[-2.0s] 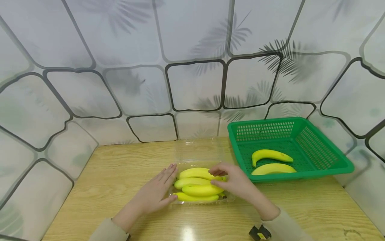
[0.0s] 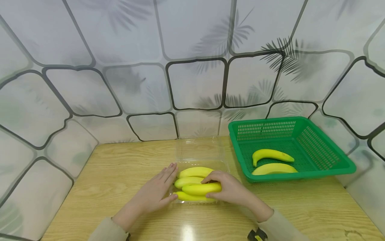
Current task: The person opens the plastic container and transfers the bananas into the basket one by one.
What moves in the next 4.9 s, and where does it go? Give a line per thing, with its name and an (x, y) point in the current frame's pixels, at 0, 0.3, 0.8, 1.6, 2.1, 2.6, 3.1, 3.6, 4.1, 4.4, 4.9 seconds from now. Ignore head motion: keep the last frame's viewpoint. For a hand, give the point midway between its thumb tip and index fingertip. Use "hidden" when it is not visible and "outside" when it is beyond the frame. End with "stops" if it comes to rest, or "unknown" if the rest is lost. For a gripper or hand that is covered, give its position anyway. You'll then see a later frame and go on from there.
yellow banana: (204, 189) (204, 189) (204, 187) (205, 183) (209, 176) (217, 167) (227, 158) (237, 155) (249, 151) (256, 149) (265, 151)
right hand: (203, 190) (203, 190) (203, 188) (205, 184) (210, 176) (217, 167) (227, 159) (237, 155) (249, 152) (255, 151) (265, 151)

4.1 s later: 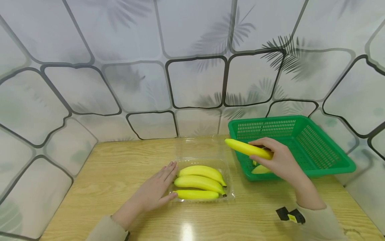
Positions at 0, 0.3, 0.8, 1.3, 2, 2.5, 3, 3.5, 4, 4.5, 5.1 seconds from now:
yellow banana: (249, 150) (257, 148) (265, 149) (269, 149) (272, 153) (270, 157) (263, 162) stops
right hand: (249, 151) (255, 150) (265, 150) (269, 151) (273, 154) (272, 158) (273, 157) (272, 155) (269, 155) (262, 155) (251, 154)

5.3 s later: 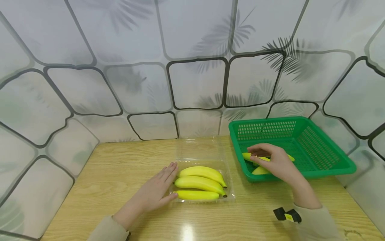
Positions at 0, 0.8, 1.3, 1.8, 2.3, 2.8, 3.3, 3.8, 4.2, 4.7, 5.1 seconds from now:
right hand: (249, 154) (238, 157) (229, 160) (220, 164) (213, 170) (208, 175) (204, 179) (201, 183) (199, 187) (197, 190) (196, 192)

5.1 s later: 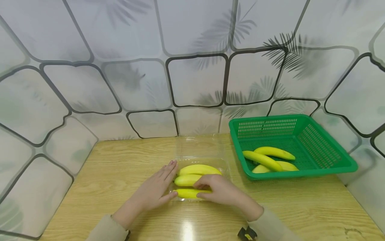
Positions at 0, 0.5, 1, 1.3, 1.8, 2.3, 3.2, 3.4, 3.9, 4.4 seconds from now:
yellow banana: (197, 193) (196, 193) (196, 194) (195, 194) (195, 193) (196, 193) (198, 190) (199, 189) (201, 185) (206, 179)
right hand: (196, 191) (195, 191) (193, 191) (193, 191) (193, 194) (194, 194) (195, 190) (196, 189) (198, 185) (202, 180)

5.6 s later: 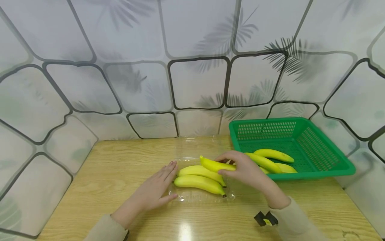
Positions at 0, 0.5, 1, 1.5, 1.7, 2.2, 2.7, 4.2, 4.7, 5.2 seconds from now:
yellow banana: (220, 167) (228, 164) (238, 160) (244, 156) (247, 155) (254, 155) (261, 153) (275, 156) (271, 159) (263, 154)
right hand: (216, 167) (224, 162) (233, 158) (240, 155) (244, 155) (252, 153) (260, 153) (272, 155) stops

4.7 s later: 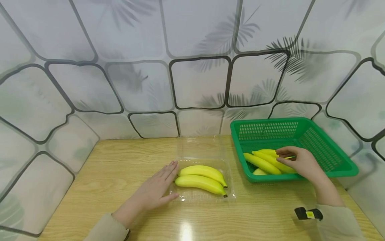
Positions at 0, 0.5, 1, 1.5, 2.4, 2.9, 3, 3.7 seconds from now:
yellow banana: (273, 159) (264, 154) stops
right hand: (275, 156) (276, 155) (276, 153) (273, 152) (260, 154) (252, 157) (250, 158) (238, 163)

